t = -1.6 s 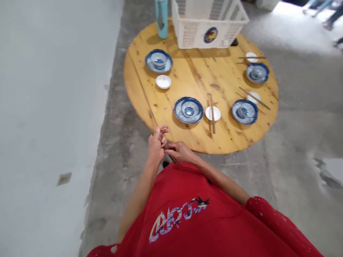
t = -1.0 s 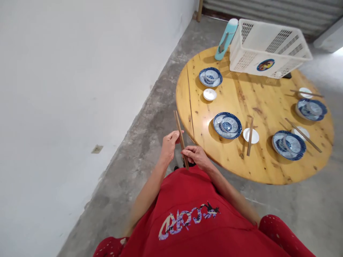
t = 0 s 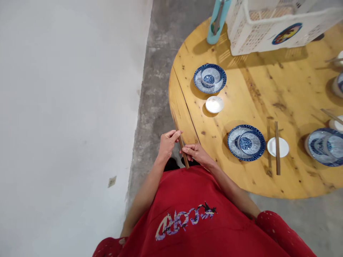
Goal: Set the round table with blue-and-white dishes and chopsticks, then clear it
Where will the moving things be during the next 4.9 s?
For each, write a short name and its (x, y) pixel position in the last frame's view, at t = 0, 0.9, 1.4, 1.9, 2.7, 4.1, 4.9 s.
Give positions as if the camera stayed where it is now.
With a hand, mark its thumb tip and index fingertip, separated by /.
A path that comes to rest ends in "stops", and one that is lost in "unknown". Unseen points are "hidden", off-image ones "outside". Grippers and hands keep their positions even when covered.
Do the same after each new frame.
pair of wooden chopsticks: (182, 145) (190, 107) (193, 108) (192, 114) (197, 115) (210, 103) (208, 105)
left hand: (180, 131)/(183, 134) (189, 109)/(185, 114) (191, 105)/(188, 110) (196, 104)/(193, 110) (195, 109)/(192, 115) (198, 116)/(195, 121) (194, 112)/(192, 118)
right hand: (182, 148)/(181, 154) (182, 120)/(184, 124) (183, 115)/(184, 119) (187, 116)/(184, 121) (190, 112)/(190, 118) (199, 108)/(198, 114) (201, 121)/(199, 125)

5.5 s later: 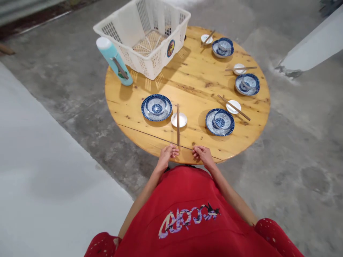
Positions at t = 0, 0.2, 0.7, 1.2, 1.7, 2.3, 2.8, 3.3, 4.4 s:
left hand: (173, 143)/(176, 148) (169, 147)/(172, 151) (169, 150)/(170, 153) (173, 149)/(174, 152) (172, 149)/(173, 150) (172, 149)/(173, 150) (171, 150)/(173, 151) (170, 151)/(172, 152) (190, 167)/(189, 165)
right hand: (194, 147)/(194, 149) (195, 148)/(195, 149) (196, 147)/(195, 148) (205, 149)/(203, 151) (216, 149)/(213, 150) (218, 153)/(215, 154) (211, 159)/(208, 160) (207, 165)/(206, 166) (268, 160)/(260, 161)

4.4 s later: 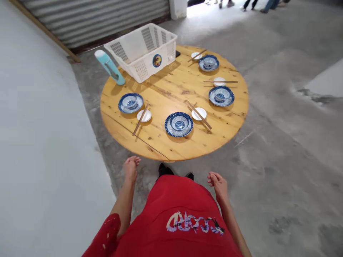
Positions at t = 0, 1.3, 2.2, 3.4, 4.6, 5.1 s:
pair of wooden chopsticks: (141, 119) (139, 112) (195, 116) (226, 86) (233, 68) (251, 48)
pair of wooden chopsticks: (199, 115) (199, 115) (199, 115) (223, 86) (233, 68) (249, 49)
pair of wooden chopsticks: (221, 81) (221, 81) (221, 81) (221, 81) (231, 70) (244, 53)
left hand: (135, 158)/(136, 158) (143, 124)/(144, 127) (201, 118)/(206, 119) (237, 87)/(237, 94) (247, 61)/(246, 68) (267, 40)/(266, 47)
right hand: (211, 174)/(209, 174) (214, 165)/(213, 168) (254, 153)/(250, 156) (260, 89)/(255, 89) (247, 71)/(245, 77) (262, 55)/(255, 62)

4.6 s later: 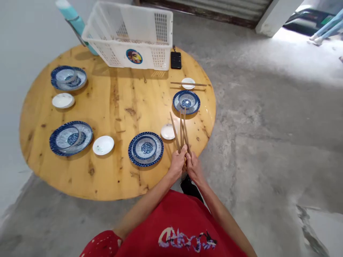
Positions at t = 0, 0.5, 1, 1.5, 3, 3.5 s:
pair of wooden chopsticks: (176, 137) (223, 132) (234, 116) (246, 98) (214, 87) (207, 87)
pair of wooden chopsticks: (181, 136) (223, 130) (233, 115) (246, 98) (211, 88) (205, 88)
pair of wooden chopsticks: (186, 134) (222, 129) (232, 117) (245, 101) (207, 93) (201, 92)
left hand: (188, 145)/(190, 149) (242, 143)/(240, 149) (249, 122)/(248, 128) (258, 98)/(258, 108) (215, 75)/(214, 83) (206, 74)/(205, 81)
right hand: (188, 154)/(185, 158) (230, 151)/(223, 150) (244, 132)/(234, 133) (253, 111)/(245, 114) (215, 80)/(212, 83) (210, 80)/(208, 86)

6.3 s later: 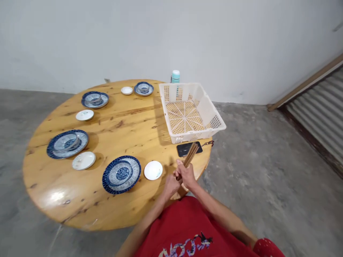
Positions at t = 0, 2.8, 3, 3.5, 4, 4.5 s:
pair of wooden chopsticks: (186, 161) (202, 122) stops
pair of wooden chopsticks: (188, 161) (202, 122) stops
pair of wooden chopsticks: (188, 161) (202, 122) stops
pair of wooden chopsticks: (189, 161) (203, 122) stops
left hand: (183, 178)/(180, 181) (163, 174)/(163, 175) (164, 172)/(162, 176) (164, 171)/(163, 175) (163, 176)/(163, 179) (154, 186)/(157, 188)
right hand: (177, 161)/(180, 170) (201, 126)/(202, 126) (202, 126)/(203, 126) (203, 125)/(204, 126) (204, 120)/(206, 121) unknown

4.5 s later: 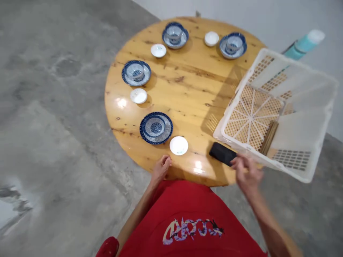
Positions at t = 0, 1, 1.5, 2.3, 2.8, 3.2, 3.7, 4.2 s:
left hand: (170, 158)/(171, 161) (137, 179)/(140, 181) (122, 195)/(129, 195) (50, 171)/(64, 170) (50, 110)/(62, 116) unknown

